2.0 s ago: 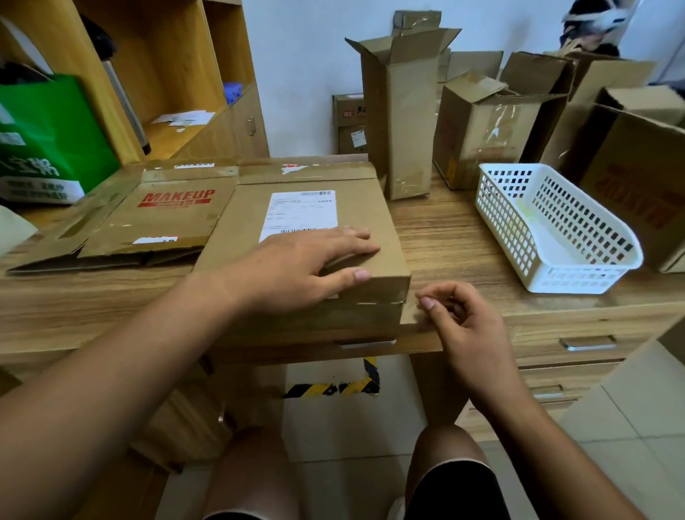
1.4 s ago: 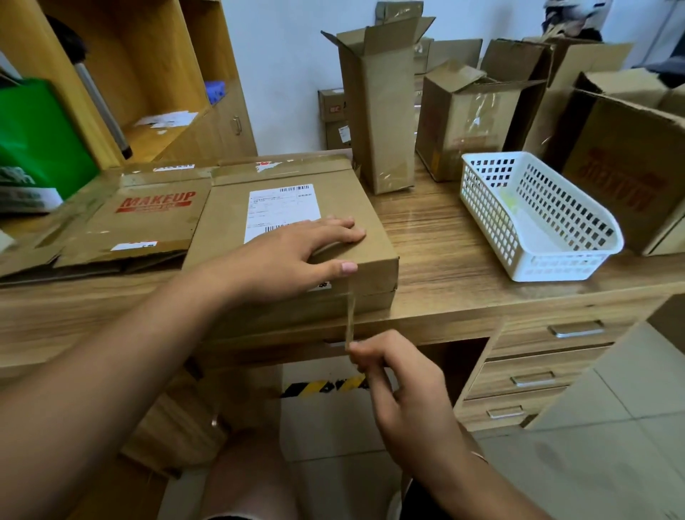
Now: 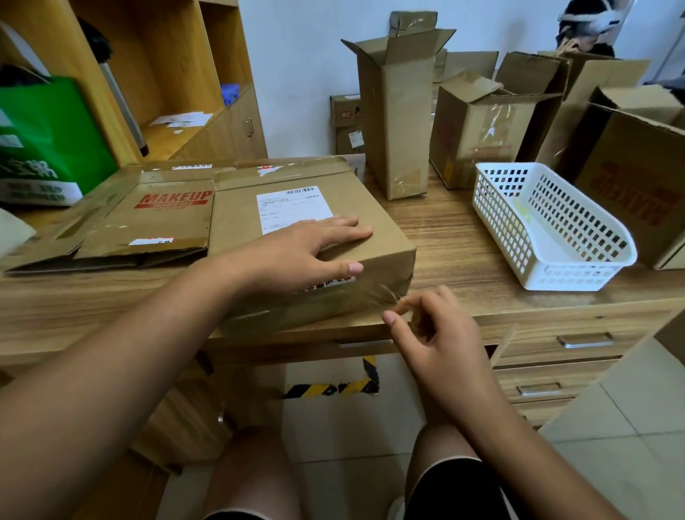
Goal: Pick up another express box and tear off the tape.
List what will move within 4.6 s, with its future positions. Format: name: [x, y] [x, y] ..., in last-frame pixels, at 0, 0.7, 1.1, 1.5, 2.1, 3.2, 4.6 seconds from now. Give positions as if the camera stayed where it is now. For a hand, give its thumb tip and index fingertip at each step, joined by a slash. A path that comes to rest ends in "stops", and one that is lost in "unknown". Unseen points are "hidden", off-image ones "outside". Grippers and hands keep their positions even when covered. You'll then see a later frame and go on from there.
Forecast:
strip of clear yellowish packing tape: [390, 299] [403, 283] [366, 318] [396, 282] [357, 315] [407, 304] [377, 329]
left hand: [362, 266]/[376, 227] [355, 265]/[367, 224] [356, 264]/[367, 223] [370, 267]/[366, 225] [360, 257]/[368, 223] [356, 255]/[372, 234] [360, 250]/[376, 228]
right hand: [385, 316]/[395, 317] [430, 294]/[404, 270] [398, 334]/[374, 329] [379, 294]/[389, 270] [372, 341]/[366, 347] [383, 304]/[395, 304] [377, 339]/[387, 351]

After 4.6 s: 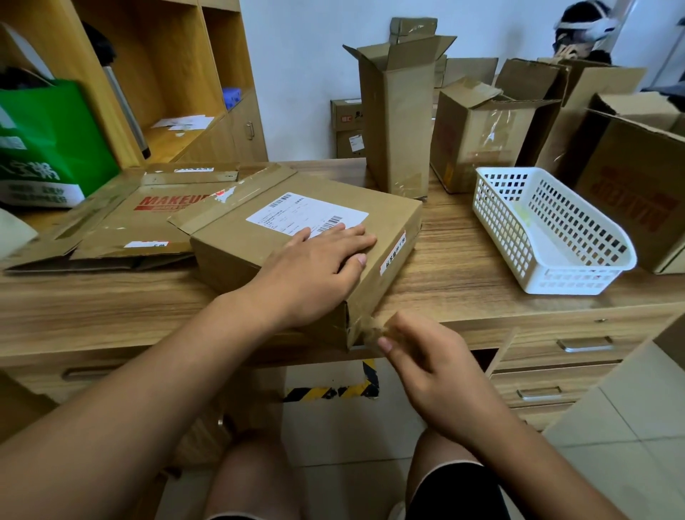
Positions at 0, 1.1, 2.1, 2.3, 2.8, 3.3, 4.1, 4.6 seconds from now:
shallow cardboard box with white shipping label: [305, 238] [291, 245] [288, 248] [290, 248] stops
strip of clear yellowish packing tape: [379, 331] [421, 296] [441, 316] [435, 310] [363, 332] [423, 309] [352, 341] [395, 293]
left hand: [362, 254]/[378, 232] [374, 284]/[376, 232] [378, 279]/[370, 235] [356, 270]/[370, 234] [353, 267]/[369, 233] [340, 262]/[359, 239] stops
right hand: [379, 341]/[389, 354] [406, 291]/[424, 258] [402, 317]/[417, 283] [411, 308]/[406, 299] [370, 353]/[364, 349] [392, 313]/[417, 312] [345, 350]/[360, 358] [380, 288]/[398, 273]

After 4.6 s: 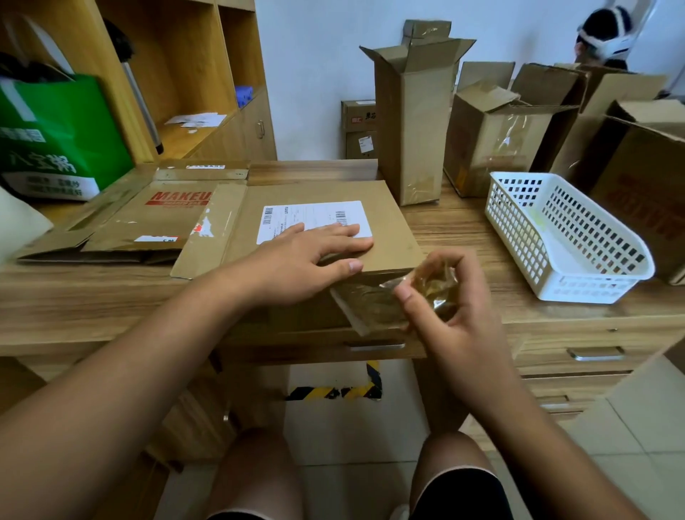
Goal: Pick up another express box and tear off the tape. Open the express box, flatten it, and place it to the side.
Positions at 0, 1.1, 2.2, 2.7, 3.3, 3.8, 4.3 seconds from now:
shallow cardboard box with white shipping label: [310, 247] [313, 242] [323, 238] [321, 238] [322, 239] [318, 241] [324, 251]
strip of clear yellowish packing tape: [412, 295] [509, 195] [542, 236] [532, 230] [537, 230] stops
left hand: [360, 261]/[376, 239] [361, 258]/[384, 236] [361, 256]/[378, 229] [359, 257]/[379, 228] [363, 257]/[380, 228] [365, 258]/[384, 236] [365, 292]/[389, 252]
right hand: [397, 289]/[416, 275] [493, 200]/[521, 178] [538, 223]/[536, 223] [531, 226]/[547, 207] [564, 213]/[549, 208] [492, 184]/[474, 177] [401, 241]/[385, 225]

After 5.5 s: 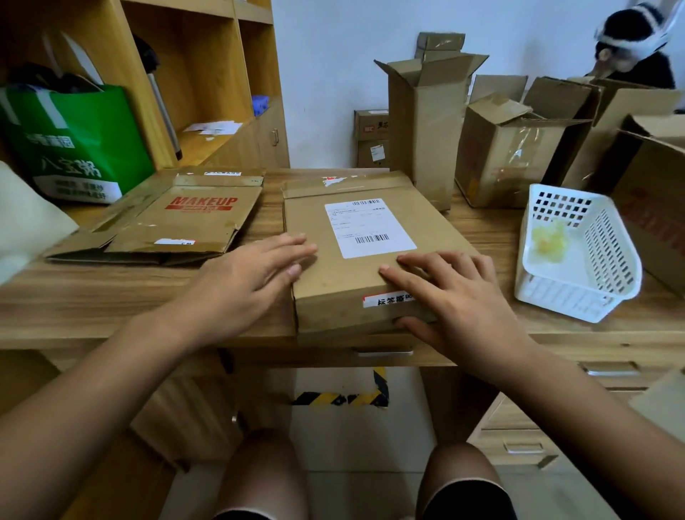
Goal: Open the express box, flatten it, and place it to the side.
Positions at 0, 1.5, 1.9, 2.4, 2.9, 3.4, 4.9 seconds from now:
left hand: [299, 266]/[317, 241] [308, 285]/[335, 261] [311, 277]/[329, 259] [304, 277]/[328, 258] [308, 277]/[329, 254] [302, 279]/[318, 258] [302, 307]/[273, 245]
right hand: [403, 321]/[390, 262] [447, 286]/[467, 242] [434, 303]/[444, 278] [423, 333]/[445, 278] [419, 282]/[450, 244] [448, 309]/[439, 272] [462, 302]/[442, 265]

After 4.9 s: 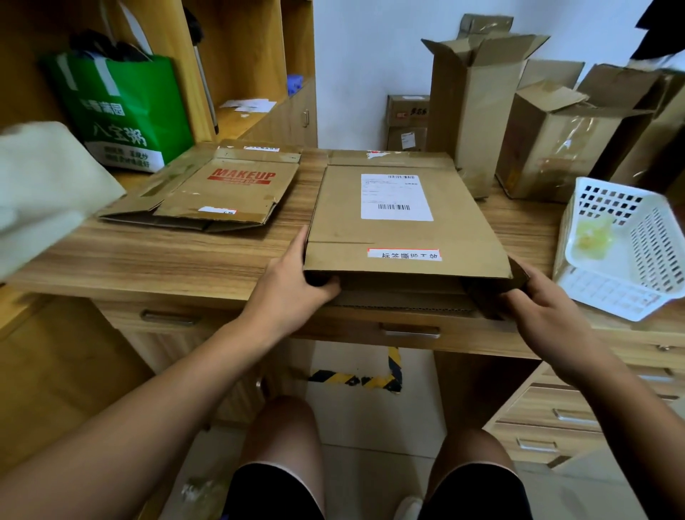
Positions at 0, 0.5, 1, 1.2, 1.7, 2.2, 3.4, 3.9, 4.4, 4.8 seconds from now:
shallow cardboard box with white shipping label: [398, 223] [404, 223] [411, 236] [412, 242] [397, 251] [397, 247] [208, 149] [220, 186] [220, 191] [221, 193]
left hand: [340, 278]/[316, 217] [319, 295]/[323, 215] [344, 329]/[345, 239] [350, 278]/[355, 248] [343, 276]/[351, 257] [340, 256]/[334, 232] [148, 157]/[154, 140] [170, 198]/[182, 183] [185, 191]/[185, 184] [188, 189]/[190, 183]
right hand: [498, 287]/[482, 249] [509, 297]/[492, 244] [531, 279]/[489, 266] [507, 253]/[491, 241] [461, 271]/[466, 257] [462, 267]/[473, 250] [262, 164]/[284, 155] [262, 195]/[283, 193] [263, 190]/[272, 198] [261, 195]/[272, 187]

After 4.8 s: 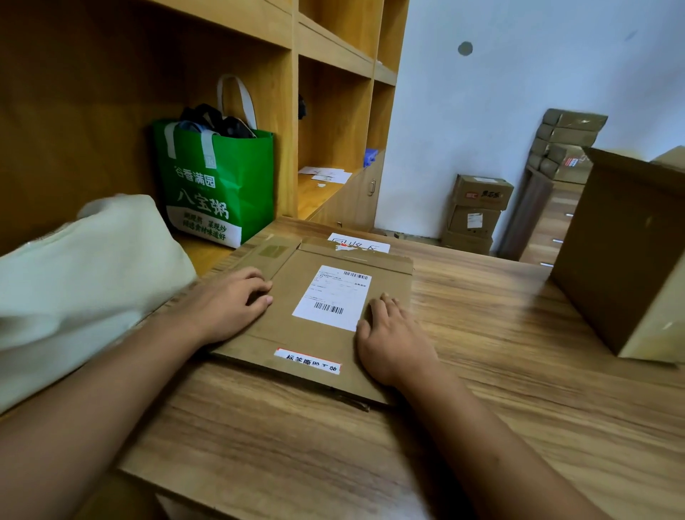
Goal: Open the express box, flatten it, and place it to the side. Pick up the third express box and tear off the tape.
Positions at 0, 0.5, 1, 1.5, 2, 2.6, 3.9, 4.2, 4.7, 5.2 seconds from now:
shallow cardboard box with white shipping label: [312, 307] [314, 308] [334, 302] stops
left hand: [272, 294]/[274, 282] [271, 296]/[279, 279] [326, 285]/[336, 275] outside/[514, 495] unknown
right hand: [363, 317]/[372, 301] [357, 318]/[366, 299] [409, 294]/[399, 281] outside unknown

